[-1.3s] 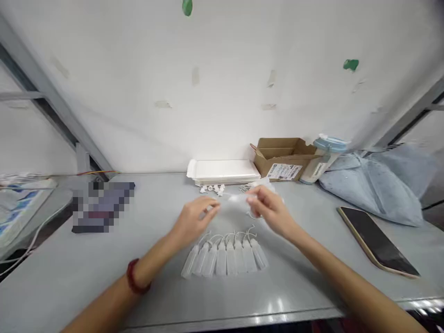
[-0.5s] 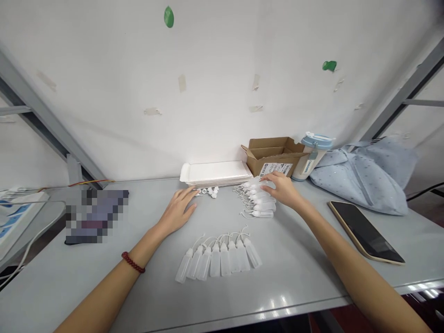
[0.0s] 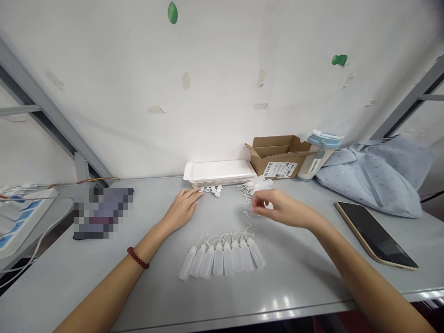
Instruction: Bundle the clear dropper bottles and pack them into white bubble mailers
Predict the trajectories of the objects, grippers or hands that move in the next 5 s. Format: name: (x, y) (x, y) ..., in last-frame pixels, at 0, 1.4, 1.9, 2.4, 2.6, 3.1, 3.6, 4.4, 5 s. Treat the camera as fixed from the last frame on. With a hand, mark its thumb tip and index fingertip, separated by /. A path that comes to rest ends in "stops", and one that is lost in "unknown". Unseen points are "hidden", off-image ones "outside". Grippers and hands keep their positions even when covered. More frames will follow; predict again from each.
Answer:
clear dropper bottle: (256, 253) (245, 205) (233, 219) stops
small white bottle cap: hidden (207, 203) (221, 214) (218, 217) stops
left hand: (196, 201)/(204, 193) (207, 203)/(208, 198) (221, 216)/(223, 214) (218, 213)/(220, 225) (222, 220)/(220, 223) (220, 213)/(219, 234) (221, 212)/(222, 230) stops
right hand: (254, 208)/(256, 213) (241, 210)/(251, 213) (227, 223)/(232, 221) (230, 218)/(224, 212) (229, 220)/(224, 216) (229, 215)/(224, 220) (230, 214)/(226, 220) (230, 218)/(231, 214) (231, 221)/(228, 215)

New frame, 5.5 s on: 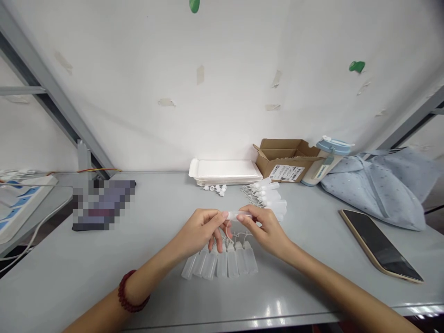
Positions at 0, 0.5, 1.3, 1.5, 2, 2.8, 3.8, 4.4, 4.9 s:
clear dropper bottle: (239, 216) (238, 217) (236, 218) (237, 220) (237, 216) (277, 189) (277, 191) hidden hidden
clear dropper bottle: (250, 258) (250, 258) (250, 258) (250, 258) (250, 258) (250, 258) (253, 258) (246, 214) (233, 216)
small white bottle cap: (230, 216) (229, 217) (225, 218) (227, 220) (229, 216) (267, 190) hidden hidden hidden
small white bottle cap: hidden hidden hidden hidden hidden hidden (222, 190) (214, 205) (223, 211)
left hand: (229, 212)/(231, 231) (230, 216)/(231, 232) (226, 215)/(221, 231) (228, 217)/(223, 233) (228, 221)/(228, 219) (213, 205)/(203, 183) (217, 200)/(225, 199) (217, 205)/(214, 201) (223, 211)/(230, 207)
right hand: (238, 214)/(238, 223) (238, 214)/(238, 225) (237, 221)/(234, 218) (241, 224)/(235, 220) (243, 212)/(238, 219) (273, 189)/(273, 188) (254, 258)/(247, 260) (248, 219)/(241, 220) (238, 229)/(234, 232)

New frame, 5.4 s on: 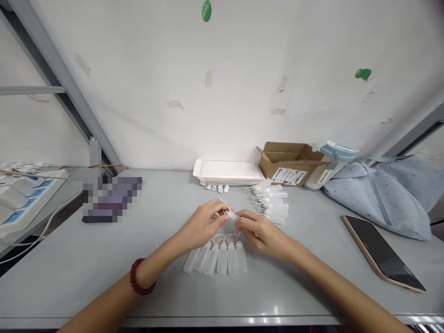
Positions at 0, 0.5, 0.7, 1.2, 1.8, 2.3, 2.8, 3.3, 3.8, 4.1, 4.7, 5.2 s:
small white bottle cap: (228, 214) (231, 214) (231, 213) (232, 215) (231, 217) (231, 217) (232, 216) (231, 217) (234, 219) (232, 217) (235, 223) (238, 223)
left hand: (230, 214)/(234, 218) (231, 216)/(235, 214) (231, 210)/(233, 215) (233, 217)/(234, 217) (235, 221)/(233, 217) (236, 221)/(234, 224) (237, 219)/(235, 225) (234, 210)/(231, 229) (237, 223)/(234, 235) (234, 217)/(234, 227) (236, 227)/(226, 239) (240, 223)/(233, 245)
right hand: (245, 228)/(238, 236) (244, 218)/(243, 216) (244, 217)/(243, 216) (243, 216)/(244, 215) (244, 215)/(245, 219) (243, 215)/(244, 219) (244, 216)/(245, 219) (244, 218)/(242, 217) (245, 216)/(245, 218) (243, 218)/(240, 212) (245, 220)/(241, 224) (248, 215)/(243, 222)

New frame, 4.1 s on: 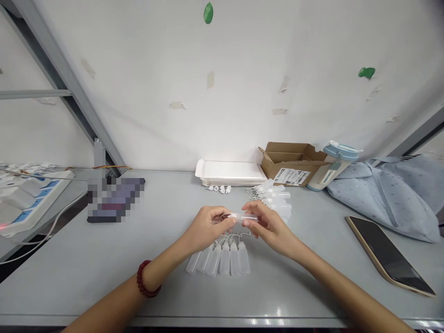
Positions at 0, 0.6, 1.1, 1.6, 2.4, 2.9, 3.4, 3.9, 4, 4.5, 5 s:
clear dropper bottle: (244, 217) (245, 221) (249, 220) (248, 219) (282, 189) (282, 198) stops
small white bottle cap: (234, 217) (237, 223) (240, 224) (239, 226) (272, 189) hidden hidden hidden hidden hidden hidden
left hand: (236, 218)/(236, 227) (238, 228)/(229, 240) (242, 224)/(235, 246) (239, 230)/(231, 243) (223, 206)/(225, 202) (226, 209)/(229, 206) (228, 212)/(230, 208) (215, 203)/(219, 206) (209, 198)/(214, 195) (208, 197)/(216, 194) (207, 200)/(213, 192)
right hand: (245, 219)/(242, 213) (248, 220)/(243, 224) (250, 216)/(245, 223) (247, 214)/(248, 229) (280, 189)/(279, 189) (283, 201)/(284, 198) (281, 200)/(283, 199) (261, 226)/(261, 229) (255, 247)/(252, 248) (251, 264)/(242, 263) (253, 265)/(247, 264)

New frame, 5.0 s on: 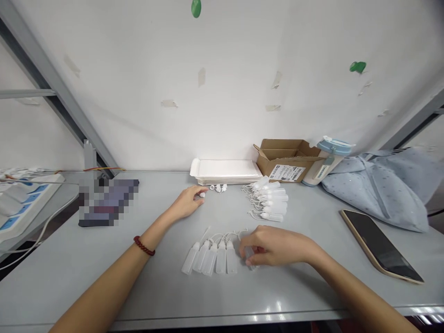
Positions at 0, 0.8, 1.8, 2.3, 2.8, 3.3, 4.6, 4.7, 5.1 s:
clear dropper bottle: (248, 254) (235, 215) (238, 212) (239, 210) (236, 217) (235, 217) (237, 216) (238, 218) (238, 223)
small white bottle cap: (203, 194) (227, 212) (227, 212) (230, 213) (228, 209) (227, 212) (228, 208) (228, 212) (230, 220)
left hand: (204, 199)/(209, 191) (230, 215)/(228, 211) (229, 214)/(237, 207) (228, 218)/(241, 206) (230, 209)/(233, 206) (231, 210)/(232, 214) (229, 208)/(231, 206) (231, 212)/(232, 209) (235, 225)/(235, 221)
right hand: (250, 262)/(244, 261) (245, 228)/(241, 233) (241, 219)/(237, 204) (241, 216)/(235, 203) (240, 224)/(230, 215) (240, 221)/(233, 215) (240, 218)/(237, 215) (240, 219)/(236, 217) (237, 223)/(237, 221)

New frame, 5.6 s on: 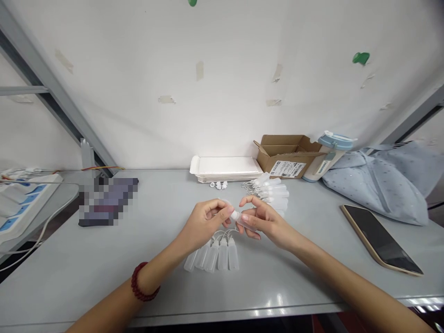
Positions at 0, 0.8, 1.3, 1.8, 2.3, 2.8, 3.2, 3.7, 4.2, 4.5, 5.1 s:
clear dropper bottle: (242, 220) (245, 224) (241, 216) (244, 216) (244, 216) (245, 217) (245, 215) (246, 217) (244, 207) (282, 172) (276, 177)
small white bottle cap: (234, 215) (234, 218) (232, 215) (234, 214) (234, 216) (236, 218) (237, 216) (237, 218) (237, 208) (273, 170) (268, 177)
left hand: (235, 209)/(234, 218) (239, 221)/(237, 227) (235, 213)/(233, 223) (234, 210)/(231, 228) (236, 218)/(237, 220) (239, 219)/(238, 227) (239, 218)/(239, 228) (239, 217)/(239, 236) (230, 210)/(230, 224) (209, 193)/(215, 188) (215, 197)/(219, 188)
right hand: (243, 215)/(242, 208) (243, 214)/(240, 212) (238, 219)/(235, 215) (240, 218)/(239, 213) (243, 215)/(237, 214) (245, 215)/(238, 219) (247, 208)/(243, 215) (246, 207)/(249, 217) (249, 200)/(249, 207) (280, 172)/(281, 170) (276, 177)/(273, 174)

